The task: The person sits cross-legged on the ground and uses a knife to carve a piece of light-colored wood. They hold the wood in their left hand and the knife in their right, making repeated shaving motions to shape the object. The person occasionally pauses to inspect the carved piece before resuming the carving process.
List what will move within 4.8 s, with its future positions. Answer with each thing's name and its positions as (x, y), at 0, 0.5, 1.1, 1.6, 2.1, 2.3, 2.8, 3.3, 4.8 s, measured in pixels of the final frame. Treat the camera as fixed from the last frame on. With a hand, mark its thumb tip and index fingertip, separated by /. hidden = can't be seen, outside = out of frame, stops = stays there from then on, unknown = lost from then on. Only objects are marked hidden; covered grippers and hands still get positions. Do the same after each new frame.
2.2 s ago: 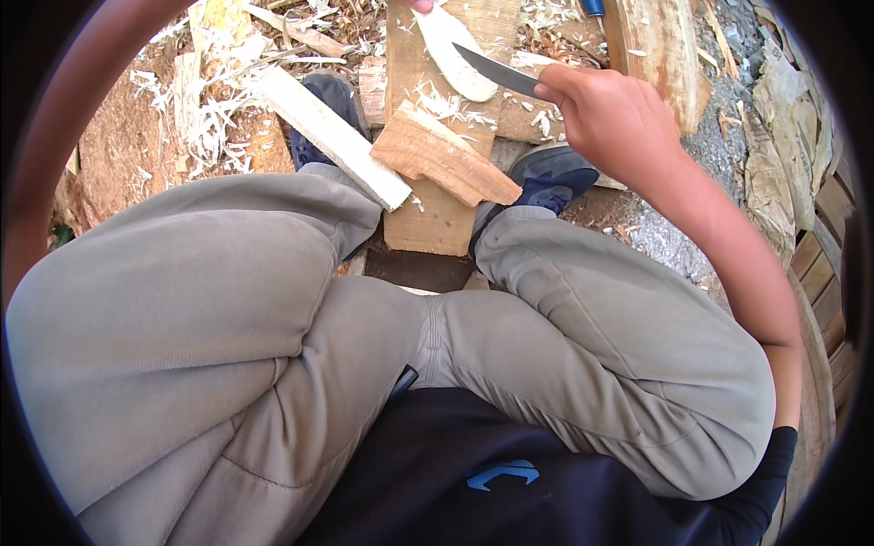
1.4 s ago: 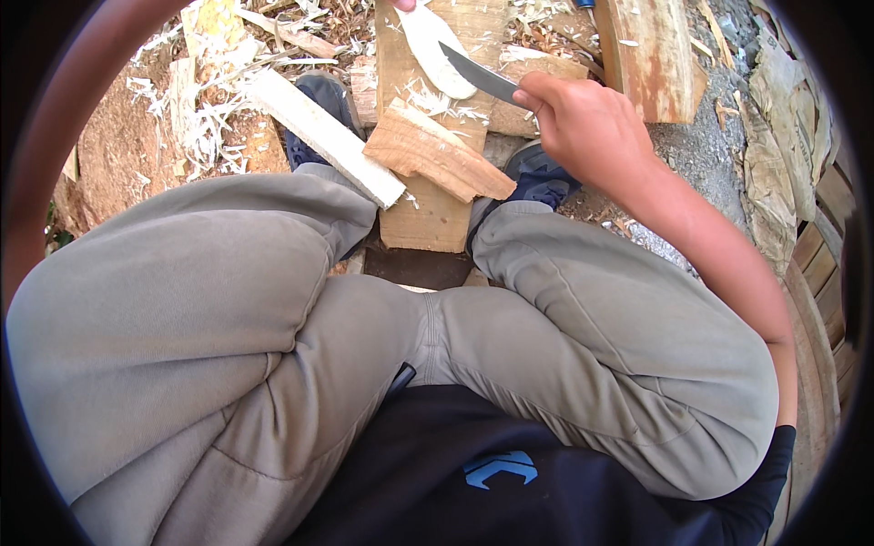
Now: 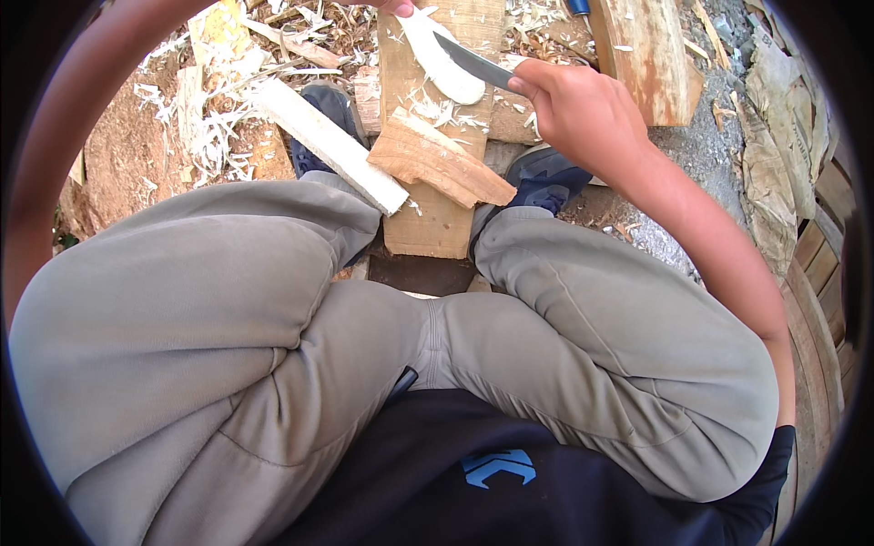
carving knife with a curved blade: (507, 81) (510, 87) (516, 76) (505, 82) (527, 88) (524, 91) (512, 85) (514, 92) (517, 93)
right hand: (529, 86)/(526, 83) (537, 88)/(530, 90) (535, 78)/(539, 80) (522, 86)/(525, 89) (547, 92)/(550, 94) (543, 96)/(547, 100) (530, 86)/(537, 92) (530, 93)/(536, 97) (541, 100)/(532, 96)

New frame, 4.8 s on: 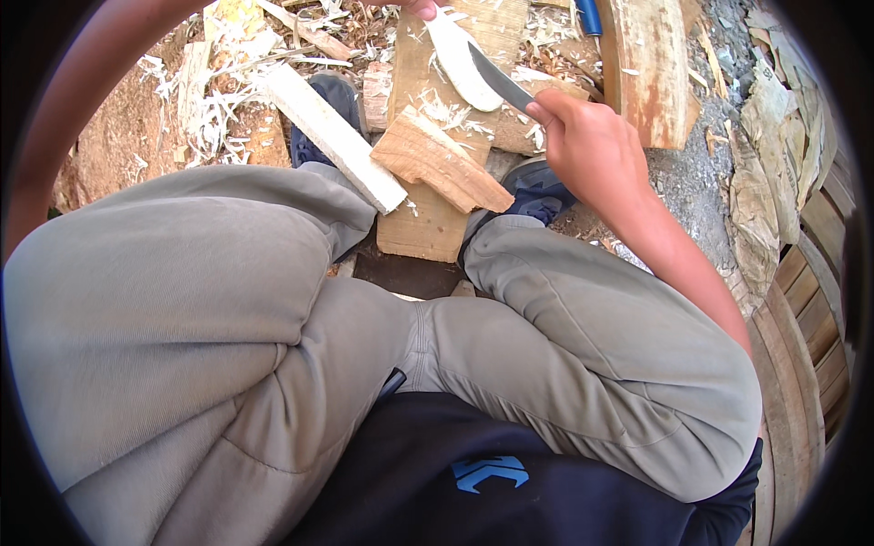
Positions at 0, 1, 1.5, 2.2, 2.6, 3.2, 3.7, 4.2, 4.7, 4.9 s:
pale carved wooden spoon: (452, 48) (450, 50) (451, 46) (450, 47) (448, 44) (450, 46) (455, 48) (458, 50) (454, 55) (429, 48)
carving knife with a curved blade: (526, 104) (534, 108) (528, 105) (542, 107) (518, 44) (516, 46) (503, 56) (504, 70) (544, 66) (550, 88)
left hand: (426, 14)/(412, 2) (424, 16)/(411, 4) (423, 14)/(415, 4) (423, 15)/(414, 4) (431, 9)/outside (429, 10)/(413, 1) (437, 16)/(423, 9) (441, 24)/(437, 16) (434, 29)/(409, 14) (416, 27)/(382, 20)
right hand: (549, 114)/(540, 108) (556, 118)/(550, 115) (540, 107)/(547, 110) (561, 108)/(564, 113) (552, 46)/(566, 45) (558, 52)/(564, 58) (543, 68)/(549, 66) (546, 68)/(556, 67) (571, 76)/(580, 78) (560, 90)/(572, 97)

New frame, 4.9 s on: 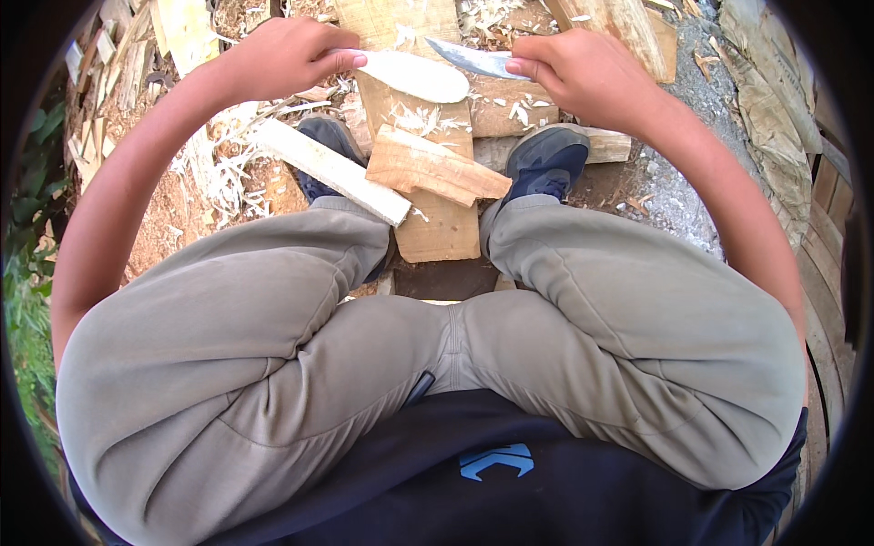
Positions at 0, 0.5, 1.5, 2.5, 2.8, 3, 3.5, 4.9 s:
pale carved wooden spoon: (386, 68) (378, 79) (376, 77) (379, 81) (374, 82) (375, 80) (376, 83) (322, 36)
carving knife with a curved blade: (505, 66) (496, 89) (470, 86) (488, 87) (466, 89) (476, 89) (462, 96) (492, 85)
left hand: (364, 55)/(338, 58) (349, 77)/(343, 72) (351, 76)/(344, 69) (354, 83)/(342, 81) (353, 86)/(338, 88) (350, 86)/(336, 87) (350, 87)/(341, 90) (303, 48)/(294, 39)
right hand: (514, 63)/(531, 65) (508, 86)/(526, 88) (480, 85)/(496, 85) (498, 84)/(520, 84) (476, 86)/(500, 87) (486, 86)/(506, 88) (467, 96)/(486, 98) (519, 87)/(509, 82)

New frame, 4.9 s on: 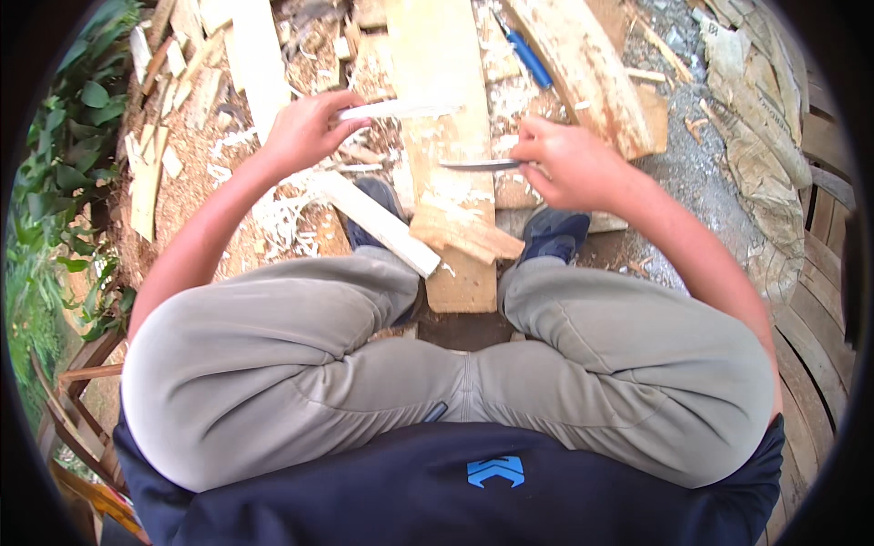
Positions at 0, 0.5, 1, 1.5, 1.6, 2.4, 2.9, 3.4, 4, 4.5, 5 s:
pale carved wooden spoon: (384, 109) outside hidden outside outside hidden hidden hidden hidden hidden hidden
carving knife with a curved blade: (511, 164) (511, 149) (512, 134) stops
left hand: (369, 117)/(361, 107) outside/(294, 39) unknown
right hand: (532, 165)/(525, 161) (498, 81)/(496, 38) unknown

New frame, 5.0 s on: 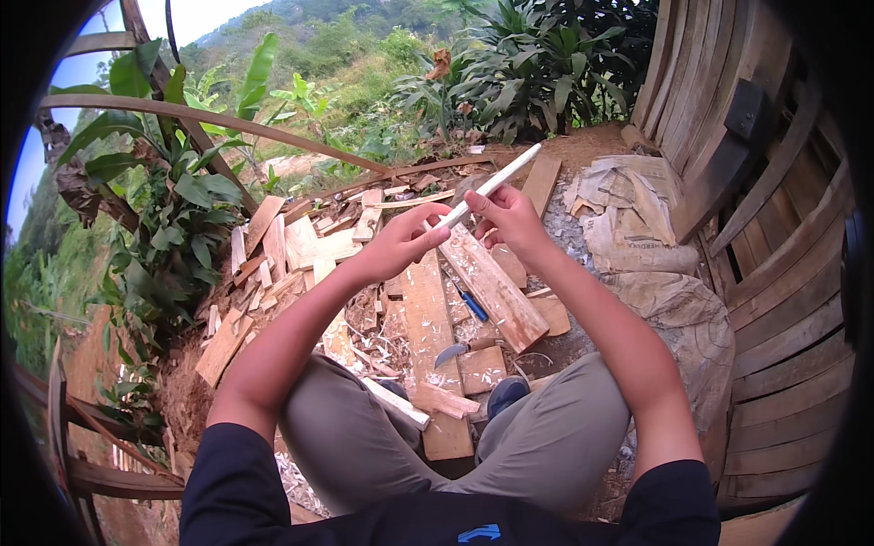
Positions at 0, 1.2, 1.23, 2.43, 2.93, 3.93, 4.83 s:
pale carved wooden spoon: (474, 198) (458, 211) (458, 212) (452, 209) (461, 218) (460, 219) (459, 227)
left hand: (445, 224)/(453, 213) (445, 232)/(441, 221) (445, 232)/(441, 223) (432, 217)/(438, 215) (454, 249)/(449, 228) (443, 243)/(442, 235) (443, 240)/(443, 238)
right hand: (467, 193)/(469, 202) (457, 216)/(453, 205) (456, 217)/(452, 207) (450, 231)/(444, 212) (457, 229)/(457, 221) (468, 225)/(480, 218) (466, 234)/(475, 233)

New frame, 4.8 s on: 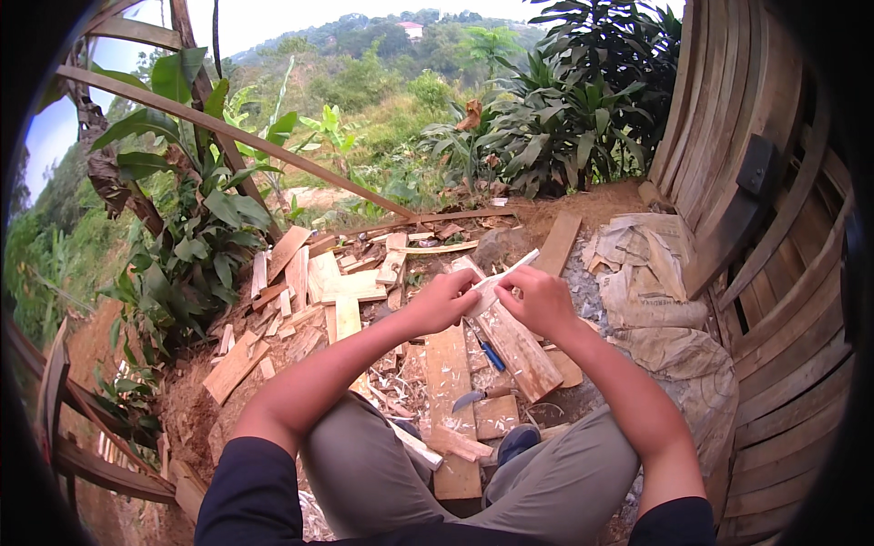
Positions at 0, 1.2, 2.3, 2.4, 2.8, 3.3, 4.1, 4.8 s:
left hand: (479, 294)/(478, 292) (474, 276)/(473, 274) (460, 283)/(457, 249) (460, 283)/(455, 252) (445, 258)/(439, 246) (454, 269)/(453, 260) (459, 295)/(462, 256) (455, 287)/(453, 253)
right hand: (501, 290)/(508, 289) (488, 309)/(486, 268) (508, 295)/(515, 284) (510, 293)/(518, 283) (514, 285)/(516, 274) (513, 288)/(513, 271) (516, 289)/(510, 278) (513, 287)/(508, 281)

